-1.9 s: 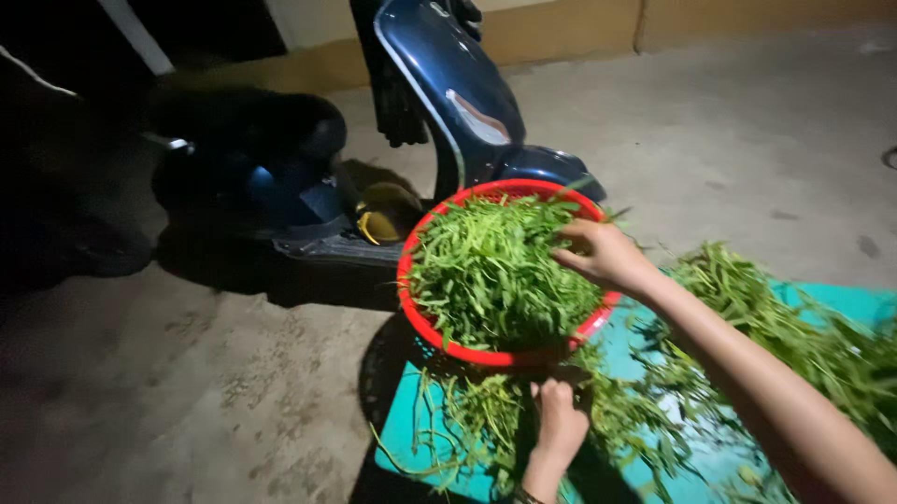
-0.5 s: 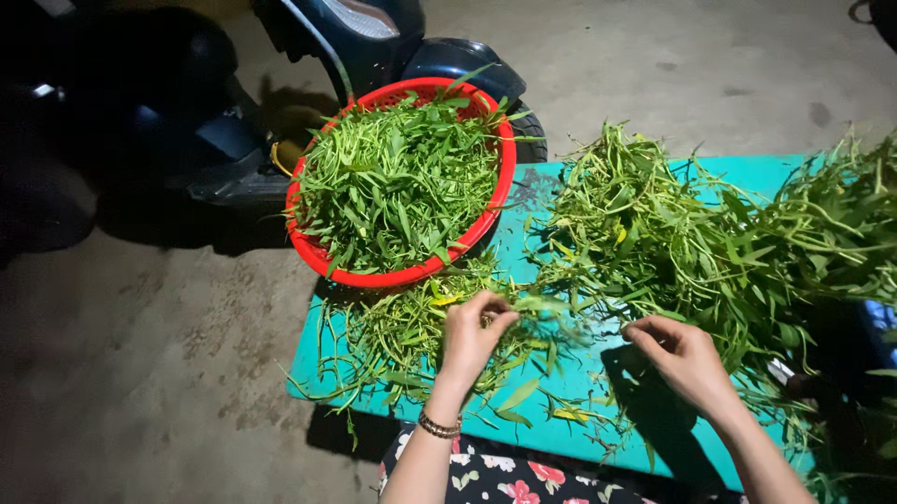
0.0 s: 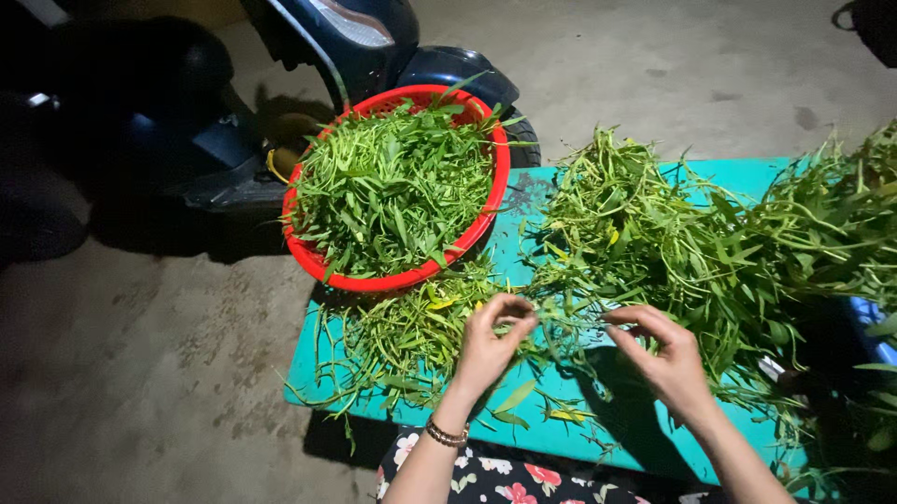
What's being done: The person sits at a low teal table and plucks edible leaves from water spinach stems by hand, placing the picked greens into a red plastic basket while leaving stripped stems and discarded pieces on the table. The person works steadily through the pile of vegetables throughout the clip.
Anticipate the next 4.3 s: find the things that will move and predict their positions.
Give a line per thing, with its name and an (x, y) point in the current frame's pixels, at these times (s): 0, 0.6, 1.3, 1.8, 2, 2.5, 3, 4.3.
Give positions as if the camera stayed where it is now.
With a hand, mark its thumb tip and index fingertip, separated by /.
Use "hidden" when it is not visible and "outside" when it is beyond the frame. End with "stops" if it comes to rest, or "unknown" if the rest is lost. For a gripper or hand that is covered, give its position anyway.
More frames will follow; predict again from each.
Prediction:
leafy water spinach sprigs: (563, 333) (567, 347) (581, 349) (594, 357) (592, 362) (602, 371) (611, 381) (602, 355)
left hand: (533, 321)/(530, 309) (554, 341)/(551, 324) (582, 347)/(573, 322) (530, 307)/(531, 301) (551, 322)/(549, 306) (560, 325)/(558, 324) (600, 373)/(620, 343) (566, 347)/(562, 319)
right hand: (612, 334)/(606, 319) (581, 349)/(575, 335) (588, 338)/(585, 324) (606, 329)/(599, 333) (600, 327)/(593, 331) (608, 320)/(594, 320) (642, 309)/(630, 321) (609, 334)/(597, 313)

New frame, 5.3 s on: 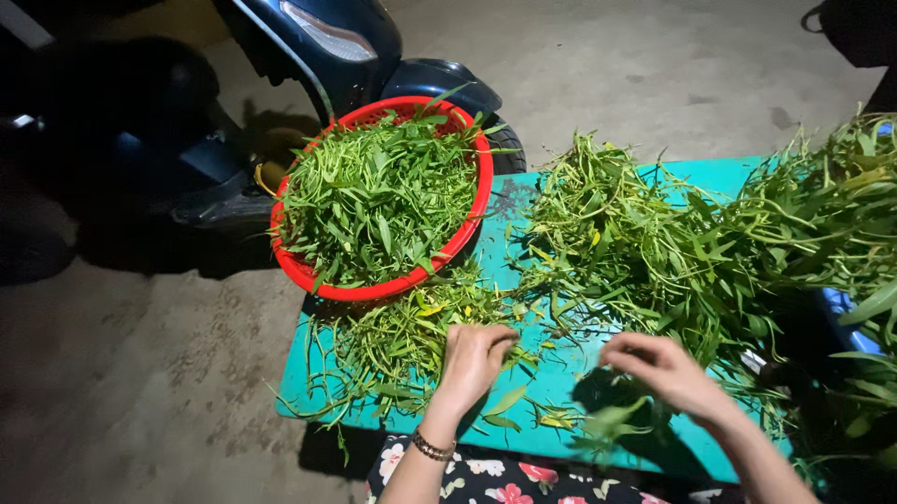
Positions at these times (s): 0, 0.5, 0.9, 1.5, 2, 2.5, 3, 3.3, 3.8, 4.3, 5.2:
leafy water spinach sprigs: (614, 406) (670, 377) (650, 383) (611, 404) (604, 377) (597, 386) (574, 393) (653, 372) (628, 376) (595, 401) (603, 379)
thin water spinach stem: hidden (537, 290) (533, 289) (494, 303) (480, 305) (546, 321) (539, 340) hidden hidden hidden hidden
left hand: (514, 346)/(516, 341) (526, 297)/(516, 282) (472, 285)/(474, 275) (443, 298)/(447, 286) (448, 308)/(445, 296) (534, 324)/(538, 317) (516, 340)/(521, 334) (436, 323)/(427, 306) (473, 427)/(463, 426) (529, 352)/(525, 343) (522, 339)/(519, 343)
right hand: (614, 359)/(607, 364) (666, 314)/(654, 312) (645, 318)/(633, 317) (569, 353)/(560, 318) (585, 316)/(586, 296) (570, 342)/(562, 317) (572, 337)/(568, 329) (682, 305)/(677, 309) (633, 308)/(629, 307) (575, 347)/(575, 330) (574, 348)/(577, 343)

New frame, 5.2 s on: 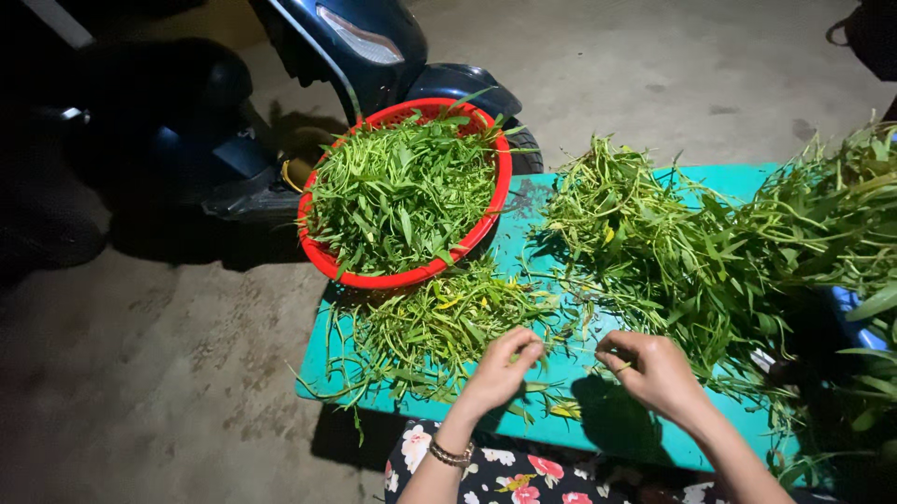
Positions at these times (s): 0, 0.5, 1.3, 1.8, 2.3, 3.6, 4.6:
leafy water spinach sprigs: (631, 392) (626, 398) (634, 377) (643, 359) (613, 396) (607, 390) (613, 382)
left hand: (543, 346)/(540, 350) (564, 361)/(560, 346) (486, 307)/(474, 296) (466, 293)/(464, 289) (543, 339)/(537, 339) (582, 352)/(588, 346) (600, 371)/(598, 367)
right hand: (599, 358)/(603, 352) (593, 361)/(593, 356) (631, 318)/(621, 324) (660, 304)/(651, 308) (588, 346)/(580, 334) (609, 321)/(598, 318) (618, 314)/(607, 316)

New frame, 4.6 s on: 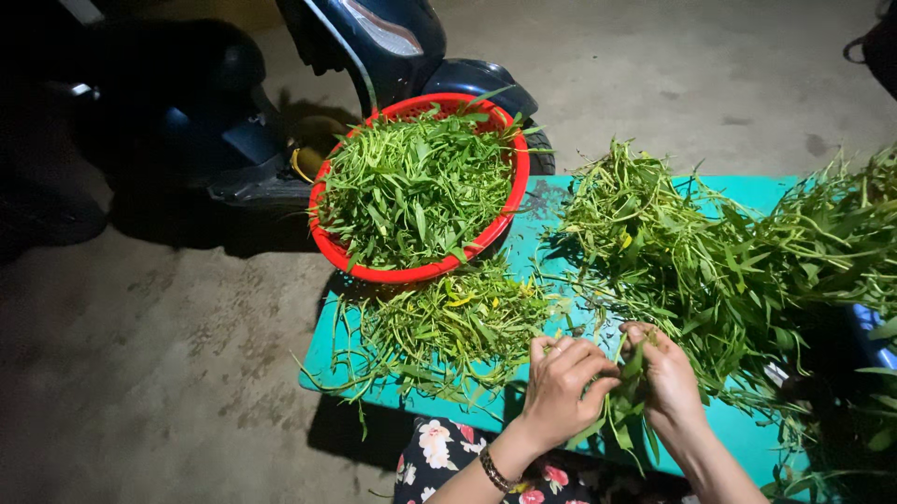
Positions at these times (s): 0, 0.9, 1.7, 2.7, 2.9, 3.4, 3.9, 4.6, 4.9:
pile of unpicked water spinach: (645, 241) (645, 241) (645, 241) (645, 241) (645, 241) (645, 241) (645, 241) (610, 247) (605, 263)
leafy water spinach sprigs: (625, 392) (498, 143) hidden hidden hidden hidden hidden hidden hidden
small water spinach shoot: hidden hidden (551, 241) (528, 280) (531, 290) hidden hidden hidden hidden
left hand: (614, 380)/(612, 376) (489, 295)/(486, 280) (496, 290)/(477, 258) (527, 288)/(528, 280) (535, 295)/(533, 295) (516, 300)/(493, 288) (523, 303)/(513, 285) (544, 311)/(539, 295) (544, 315)/(539, 295)
right hand: (632, 323)/(620, 324) (505, 83)/(503, 81) (534, 247)/(542, 242) (535, 268)/(537, 267) (539, 263)/(541, 263) (462, 153)/(459, 131) (709, 200)/(714, 192) (615, 305)/(571, 255) (657, 298)/(593, 265)

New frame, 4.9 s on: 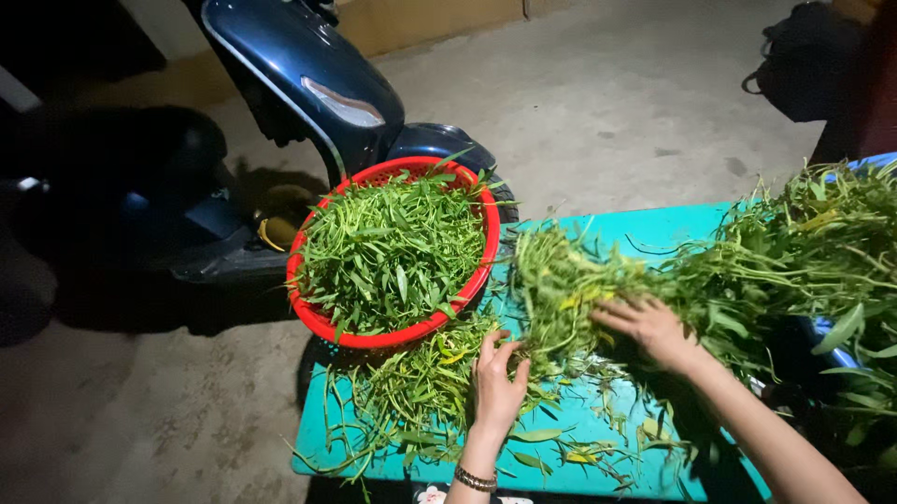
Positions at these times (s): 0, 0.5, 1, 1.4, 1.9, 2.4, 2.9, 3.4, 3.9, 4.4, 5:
long leafy water spinach stem: hidden hidden (553, 231) (517, 123) (597, 373) (583, 391) (535, 364) (554, 357) (566, 369) (636, 323) (657, 341)
left hand: (529, 358)/(522, 338) (520, 288)/(518, 278) (557, 216)/(531, 204) (509, 111)/(489, 106) (532, 316)/(524, 318) (531, 362)/(524, 361) (453, 348)/(452, 345) (469, 350)/(473, 349) (533, 359)/(534, 361) (507, 349)/(490, 324) (499, 366)/(496, 330)
right hand: (632, 325)/(568, 301) (626, 347)/(624, 318) (629, 359)/(619, 344) (619, 338)/(618, 297) (627, 335)/(616, 307) (622, 359)/(609, 350) (599, 357)/(591, 336) (630, 345)/(617, 337) (584, 373)/(582, 365) (675, 322)/(664, 322) (692, 317)/(682, 312)

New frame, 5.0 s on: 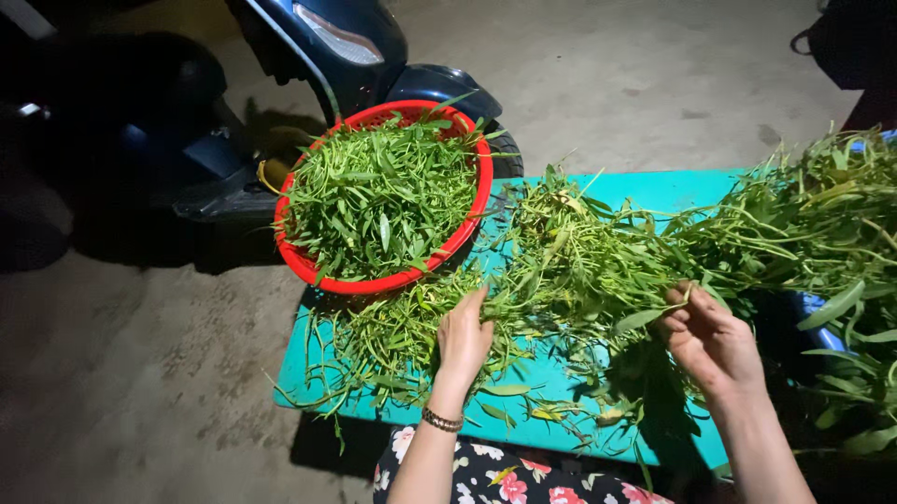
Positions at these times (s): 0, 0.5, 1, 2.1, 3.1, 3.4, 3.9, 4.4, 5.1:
long leafy water spinach stem: (652, 311) (582, 355) (570, 366) (576, 369) (577, 338) (553, 331) (623, 348) (574, 372) (564, 349)
left hand: (485, 324)/(485, 288) (574, 363)/(567, 341) (561, 354)/(557, 337) (541, 347)/(546, 331) (506, 335)/(506, 317) (524, 340)/(524, 332) (495, 317)/(495, 302) (558, 361)/(559, 347) (545, 341)/(542, 309)
right hand: (693, 288)/(683, 283) (597, 328)/(586, 331) (575, 352)/(570, 346) (572, 348)/(564, 352) (598, 331)/(602, 339) (577, 349)/(569, 325) (639, 303)/(629, 301) (582, 343)/(578, 345) (570, 352)/(571, 341)

